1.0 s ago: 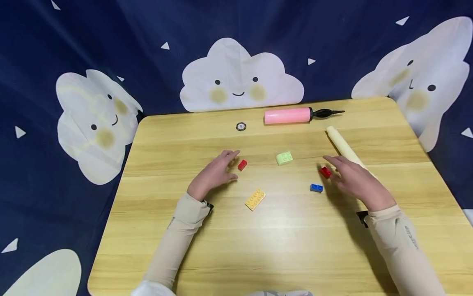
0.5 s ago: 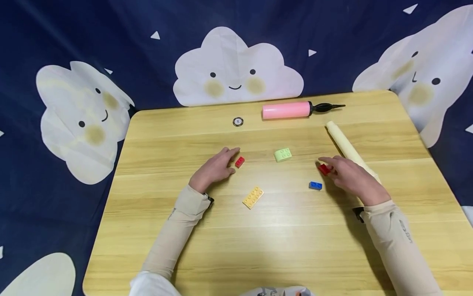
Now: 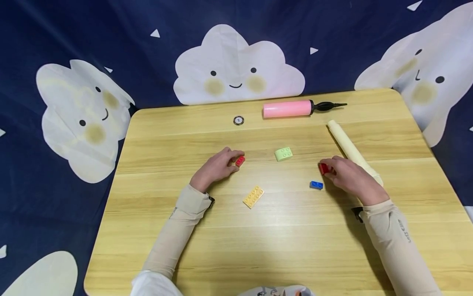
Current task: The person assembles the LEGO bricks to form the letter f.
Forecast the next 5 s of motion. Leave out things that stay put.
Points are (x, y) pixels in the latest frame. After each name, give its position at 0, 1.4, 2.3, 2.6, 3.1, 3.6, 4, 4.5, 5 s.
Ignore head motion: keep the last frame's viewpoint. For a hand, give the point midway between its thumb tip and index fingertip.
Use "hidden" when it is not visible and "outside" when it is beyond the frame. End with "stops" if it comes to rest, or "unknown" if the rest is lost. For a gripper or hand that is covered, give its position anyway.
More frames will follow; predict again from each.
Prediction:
small red LEGO brick: (240, 161) (295, 200) hidden hidden hidden hidden (289, 212) (286, 216) hidden
small red LEGO brick: (324, 168) (305, 191) (292, 203) (291, 203) (291, 202) (291, 203) (289, 208) stops
left hand: (240, 162) (295, 205) (290, 207) (291, 205) (290, 205) (289, 205) (287, 212) (260, 200) (247, 204)
right hand: (324, 169) (305, 192) (290, 202) (290, 203) (290, 204) (290, 205) (289, 196) (283, 197) (288, 213)

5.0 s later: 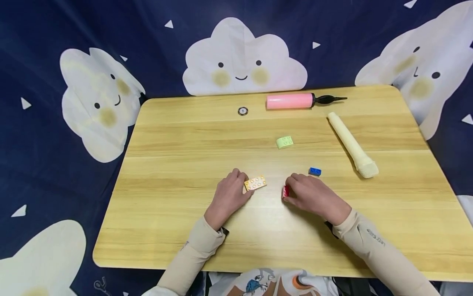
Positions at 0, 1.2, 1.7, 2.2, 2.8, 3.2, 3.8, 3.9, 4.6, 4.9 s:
flat yellow LEGO plate: (255, 183) (281, 190) (282, 189) (282, 190) (284, 188) (283, 182) (281, 168) (280, 167) stops
small blue LEGO brick: (315, 172) (315, 172) (315, 172) (315, 172) (315, 172) (316, 173) (291, 165) (287, 164) (283, 165) (282, 164)
left hand: (248, 188) (280, 191) (280, 191) (280, 191) (280, 189) (281, 184) (281, 170) stops
right hand: (288, 196) (283, 194) (283, 194) (283, 193) (321, 165) (315, 173) (290, 168) (286, 167) (282, 168) (281, 168)

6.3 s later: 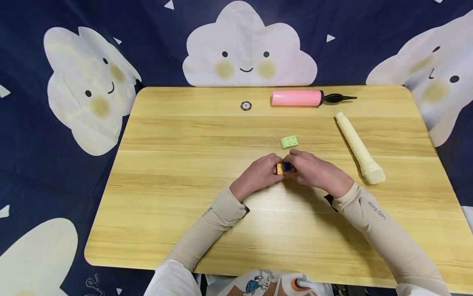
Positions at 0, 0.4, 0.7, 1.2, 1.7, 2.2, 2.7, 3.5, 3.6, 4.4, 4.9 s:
light green LEGO brick: (289, 141) (289, 141) (289, 141) (287, 146) (293, 143) (295, 142) (295, 139) (299, 149) (299, 149) (292, 158) (290, 163)
right hand: (286, 171) (286, 172) (293, 152) (285, 145) (287, 151) (296, 149) (297, 143) (298, 151) (298, 152) (292, 161) (289, 166)

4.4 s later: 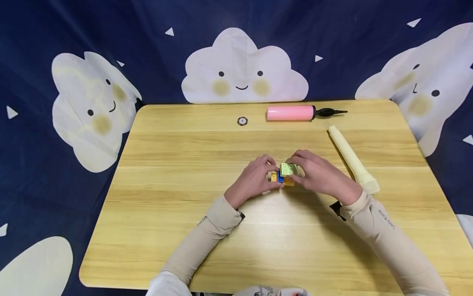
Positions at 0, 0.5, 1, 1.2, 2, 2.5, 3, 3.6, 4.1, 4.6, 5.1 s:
flat yellow LEGO plate: (281, 178) (275, 177) (275, 177) (275, 176) (276, 176) (276, 176) (283, 173) (286, 157) (282, 164) stops
small blue LEGO brick: (280, 177) hidden hidden hidden hidden hidden (283, 172) (283, 152) (279, 160) stops
light green LEGO brick: (287, 169) (286, 173) (286, 174) (286, 173) (286, 173) (286, 173) (288, 163) (286, 146) (281, 154) stops
left hand: (281, 180) (280, 181) (280, 181) (280, 181) (280, 180) (281, 178) (285, 173) (283, 158) (279, 166) stops
right hand: (287, 172) (285, 176) (285, 176) (285, 176) (285, 176) (285, 176) (288, 165) (286, 145) (280, 151) stops

